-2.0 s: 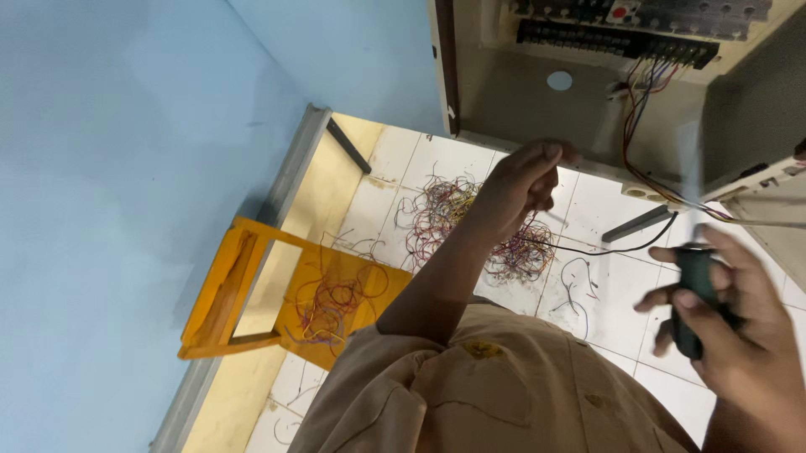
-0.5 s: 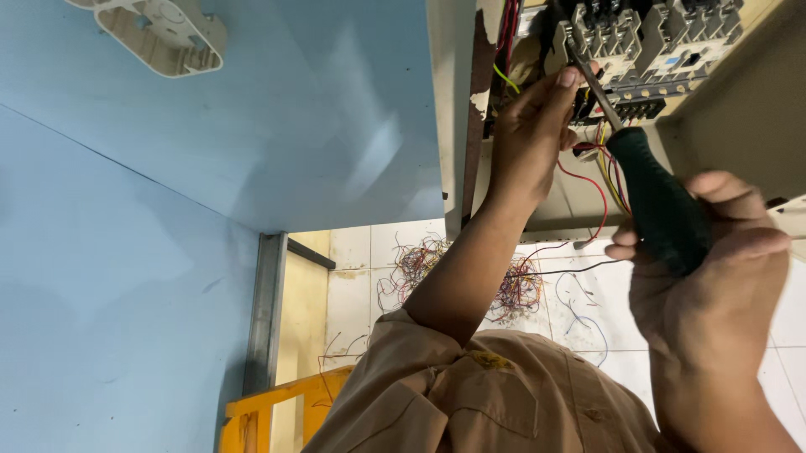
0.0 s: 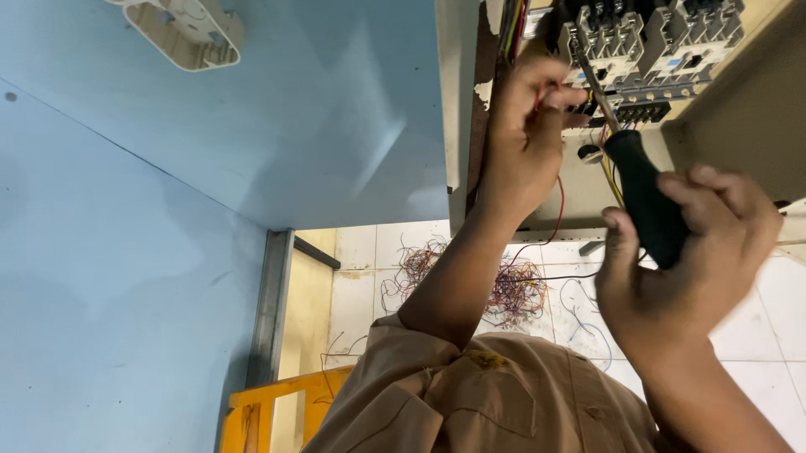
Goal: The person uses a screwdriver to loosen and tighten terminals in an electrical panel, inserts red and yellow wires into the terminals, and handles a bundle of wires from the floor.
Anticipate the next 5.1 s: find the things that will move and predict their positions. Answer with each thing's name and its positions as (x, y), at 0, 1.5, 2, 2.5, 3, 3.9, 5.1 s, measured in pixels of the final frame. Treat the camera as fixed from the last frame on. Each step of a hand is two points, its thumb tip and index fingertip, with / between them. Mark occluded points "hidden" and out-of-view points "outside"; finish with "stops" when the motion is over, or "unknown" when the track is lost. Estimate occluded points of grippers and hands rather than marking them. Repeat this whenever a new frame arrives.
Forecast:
green-handled screwdriver: (628, 154) (628, 147) (641, 143) (627, 148) (632, 138) (626, 143) (626, 161)
long red wire: (560, 186) (561, 110) (562, 111) (571, 115) (558, 122) (579, 84) (579, 84)
left hand: (555, 96)/(567, 81) (573, 16)/outside (574, 18)/outside (567, 15)/outside (583, 37)/(575, 13) (527, 152)/(511, 115) (611, 136)/(645, 95)
right hand: (623, 209)/(675, 179) (611, 226)/(637, 191) (655, 214)/(655, 205) (603, 219)/(697, 189) (613, 195)/(717, 211) (611, 202)/(690, 201) (633, 235)/(681, 286)

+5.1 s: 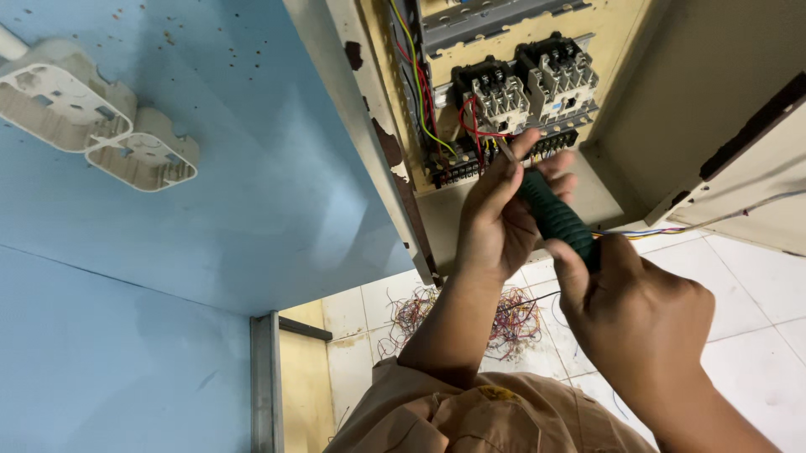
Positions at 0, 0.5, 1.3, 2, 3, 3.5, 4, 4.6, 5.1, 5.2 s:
green-handled screwdriver: (535, 189) (535, 188) (528, 168) (534, 179) (553, 209) (554, 206) (545, 207) (545, 210) (546, 201) (551, 199)
left hand: (518, 172)/(534, 135) (512, 163)/(524, 129) (464, 147)/(480, 155) (455, 118)/(444, 99) (460, 136)/(442, 120) (460, 119)/(452, 107) (465, 109)/(448, 98) (467, 108)/(446, 95) (459, 114)/(438, 104) (451, 125)/(415, 121)
right hand: (558, 248)/(611, 281) (540, 244)/(589, 248) (539, 223)/(599, 242) (542, 240)/(590, 221) (572, 268)/(602, 236) (573, 266)/(602, 234) (578, 282)/(547, 258) (535, 273)/(547, 228) (544, 261)/(566, 219) (572, 240)/(565, 223)

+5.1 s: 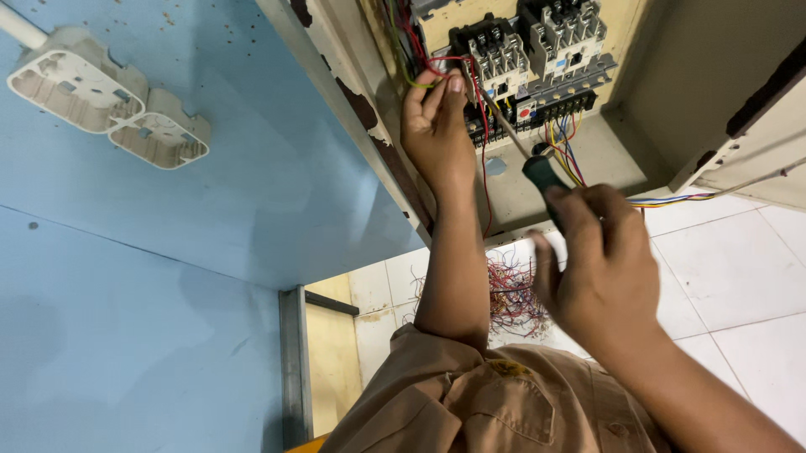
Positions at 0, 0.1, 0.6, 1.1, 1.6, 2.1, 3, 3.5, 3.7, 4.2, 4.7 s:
green-handled screwdriver: (539, 171) (542, 168) (636, 201) (579, 199) (541, 198) (537, 211) (586, 234) (588, 234) (588, 236) (616, 197) (626, 157)
long red wire: (485, 123) (486, 126) (495, 104) (487, 82) (500, 88) (496, 102) (497, 119) (497, 119) (506, 117) (500, 122) (499, 121)
left hand: (457, 84)/(437, 75) (449, 96)/(413, 95) (480, 85)/(445, 70) (498, 96)/(455, 82) (501, 104)/(464, 106) (463, 95)/(471, 81) (466, 77)/(448, 93) (468, 85)/(457, 98) (470, 87)/(463, 95) (470, 77)/(464, 81) (472, 84)/(467, 84)
right hand: (537, 234)/(560, 189) (565, 211)/(557, 193) (694, 181)/(640, 221) (511, 92)/(510, 90) (521, 103)/(518, 127) (520, 119)/(520, 124) (581, 142)/(583, 152) (583, 152)/(583, 153) (583, 152)/(587, 150) (630, 179)/(686, 128) (696, 184)/(694, 166)

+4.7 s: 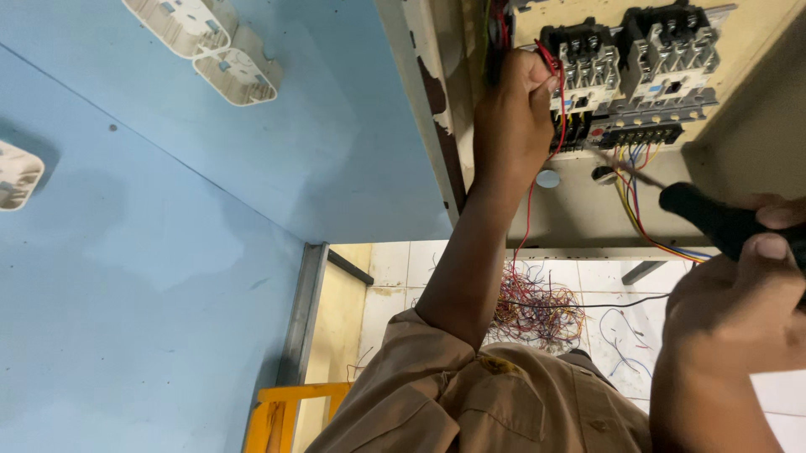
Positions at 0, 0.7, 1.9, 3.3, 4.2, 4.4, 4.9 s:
green-handled screwdriver: (686, 203) (646, 169) (608, 195) (613, 188) (614, 185) (621, 183) (609, 191)
left hand: (545, 87)/(540, 86) (553, 84)/(547, 70) (553, 84)/(550, 73) stops
right hand: (754, 250)/(759, 230) (721, 212)/(711, 202) (603, 272)/(670, 255) (610, 271)/(661, 242) (610, 272)/(664, 245) (624, 248)/(701, 253) (607, 274)/(666, 252)

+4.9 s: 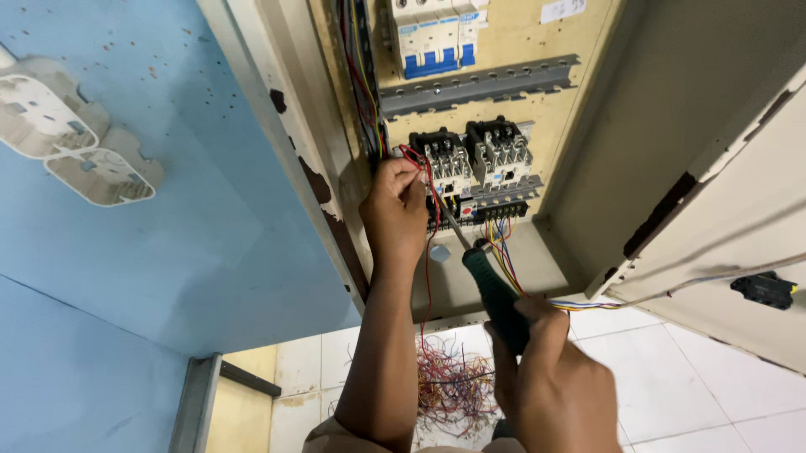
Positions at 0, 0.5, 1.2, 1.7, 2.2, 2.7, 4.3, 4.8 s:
green-handled screwdriver: (479, 264) (472, 263) (471, 265) (473, 260) (605, 328) outside outside outside
left hand: (420, 178)/(417, 172) (420, 178)/(415, 175) (420, 179)/(414, 173) (421, 178)/(413, 172) (486, 257)/(477, 239) outside outside outside
right hand: (493, 339)/(533, 311) (476, 329)/(530, 302) (473, 328)/(529, 298) (476, 311)/(523, 309) (654, 384)/(673, 384) outside outside unknown

